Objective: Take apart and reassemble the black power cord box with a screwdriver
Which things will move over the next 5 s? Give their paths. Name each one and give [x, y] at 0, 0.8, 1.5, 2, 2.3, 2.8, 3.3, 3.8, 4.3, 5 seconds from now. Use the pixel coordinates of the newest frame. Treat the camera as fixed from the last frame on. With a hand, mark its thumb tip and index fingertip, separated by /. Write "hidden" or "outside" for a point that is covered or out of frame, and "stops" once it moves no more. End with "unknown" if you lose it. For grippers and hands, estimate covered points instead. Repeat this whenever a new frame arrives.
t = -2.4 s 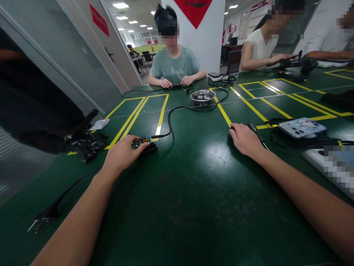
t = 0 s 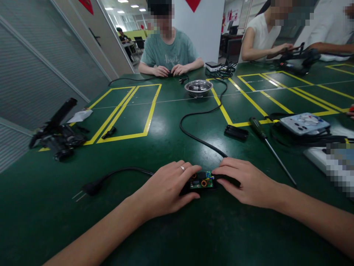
black box top cover: [236, 133] [236, 133] [236, 133] [236, 133] [236, 133] [236, 133] [233, 131] [237, 141] [238, 142] [232, 150]
left hand: [199, 197]/[202, 171] [197, 193]/[200, 177] [197, 193]/[198, 180] [197, 193]/[199, 179] [189, 194]/[194, 170] [180, 183]/[184, 185] [182, 181]/[183, 179] stops
right hand: [221, 181]/[212, 176] [222, 182]/[216, 178] [221, 181]/[216, 178] [221, 182]/[215, 179] [221, 181]/[215, 180] [221, 180]/[215, 180] [232, 149]/[227, 136] [237, 147]/[236, 133] [241, 147]/[237, 134] [236, 157]/[233, 135]

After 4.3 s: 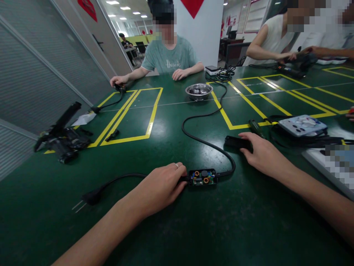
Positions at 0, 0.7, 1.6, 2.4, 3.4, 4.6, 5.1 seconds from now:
black box top cover: [238, 144] [232, 152] [222, 162] [200, 176] [212, 175] stops
green-handled screwdriver: [256, 128] [256, 128] [256, 128] [256, 128] [256, 129] [289, 123] [290, 127]
left hand: [184, 183]/[185, 181] [184, 183]/[185, 181] [184, 183]/[185, 180] [184, 183]/[184, 181] [212, 202]/[216, 171] [197, 186]/[215, 176] [197, 186]/[214, 176]
right hand: [241, 148]/[237, 136] [236, 158]/[232, 136] [226, 173]/[219, 147] [214, 186]/[201, 176] [249, 139]/[259, 135] [272, 115]/[277, 120] [272, 118]/[278, 123]

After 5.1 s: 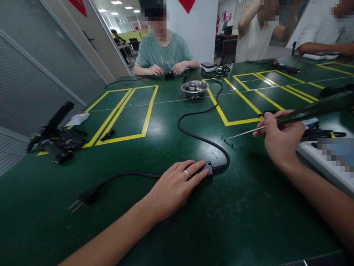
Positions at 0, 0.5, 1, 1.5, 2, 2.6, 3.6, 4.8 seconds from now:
green-handled screwdriver: [282, 120] [276, 122] [260, 131] [258, 132] [256, 133] [258, 132] [264, 133] [259, 127]
small black screw: [223, 137] [222, 138] [211, 160] [211, 163] stops
left hand: [193, 181]/[210, 171] [197, 185]/[212, 173] [200, 185]/[213, 174] stops
right hand: [265, 113]/[271, 117] [263, 115]/[267, 119] [256, 119]/[255, 127] [255, 120]/[254, 129] [253, 122]/[250, 129] [254, 122]/[252, 128] [270, 118]/[257, 127] [270, 118]/[259, 115]

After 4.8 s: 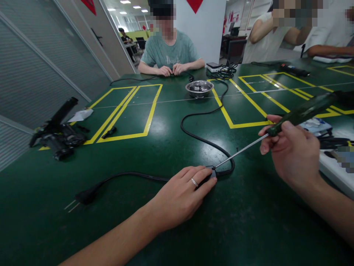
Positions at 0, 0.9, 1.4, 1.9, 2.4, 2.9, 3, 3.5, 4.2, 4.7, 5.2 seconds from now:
black box top cover: [210, 173] [210, 173] [210, 172] [210, 173] [210, 173] [210, 173] [210, 173] [210, 173] [209, 173] [201, 174] [204, 172]
green-handled screwdriver: [271, 132] [272, 132] [269, 133] [274, 136] [274, 137] [274, 136] [277, 137] [272, 134] [294, 134] [302, 132] [304, 127]
small black screw: [237, 149] [237, 149] [237, 149] [237, 149] [237, 149] [237, 149] [237, 149] [237, 149] [237, 149] [237, 149] [230, 148]
left hand: [204, 192]/[217, 180] [204, 192]/[217, 179] [204, 191]/[218, 179] [203, 191]/[217, 180] [203, 191]/[217, 179] [204, 191]/[218, 179] [204, 191]/[218, 179] [204, 192]/[218, 180] [204, 192]/[218, 179] [194, 189]/[197, 162] [193, 185]/[197, 162]
right hand: [283, 123]/[271, 119] [279, 122]/[275, 127] [287, 124]/[270, 117] [278, 120]/[273, 129] [281, 122]/[279, 118] [293, 116]/[281, 126] [296, 116]/[282, 128] [294, 119]/[280, 124] [314, 113]/[301, 122] [329, 113]/[319, 117] [345, 106]/[322, 113]

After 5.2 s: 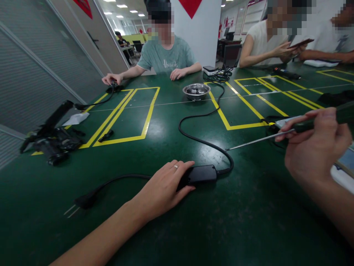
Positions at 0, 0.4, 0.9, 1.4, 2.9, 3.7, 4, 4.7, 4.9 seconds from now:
black box bottom shell: [203, 183] [209, 180] stops
black box top cover: [202, 174] [208, 172] stops
green-handled screwdriver: [295, 129] [255, 141] [252, 142] [252, 143] [257, 148] [257, 150] [257, 149] [259, 154] [257, 152]
small black screw: [227, 150] [199, 172] [199, 173] [197, 175] stops
left hand: [192, 187]/[195, 164] [196, 189]/[197, 164] [196, 189]/[198, 167] [195, 186]/[200, 172] [196, 187]/[200, 170] stops
right hand: [330, 109]/[310, 116] [267, 127]/[258, 132] [260, 130]/[253, 134] [261, 130]/[254, 135] [268, 142]/[265, 135] [267, 142]/[262, 129] [271, 145]/[257, 131] [272, 144]/[259, 123] [270, 141]/[257, 121]

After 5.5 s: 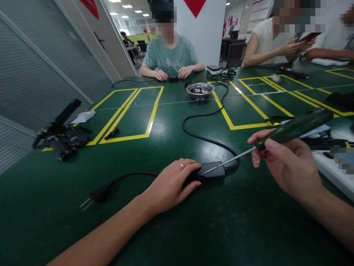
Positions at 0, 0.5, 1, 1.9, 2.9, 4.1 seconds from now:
green-handled screwdriver: [258, 146] [259, 146] [263, 153] [255, 144] [257, 144] [280, 143]
right hand: [267, 143]/[262, 139] [273, 142]/[263, 127] [267, 141]/[262, 144] [270, 140]/[259, 127] [272, 139]/[261, 126] [276, 119]/[269, 128]

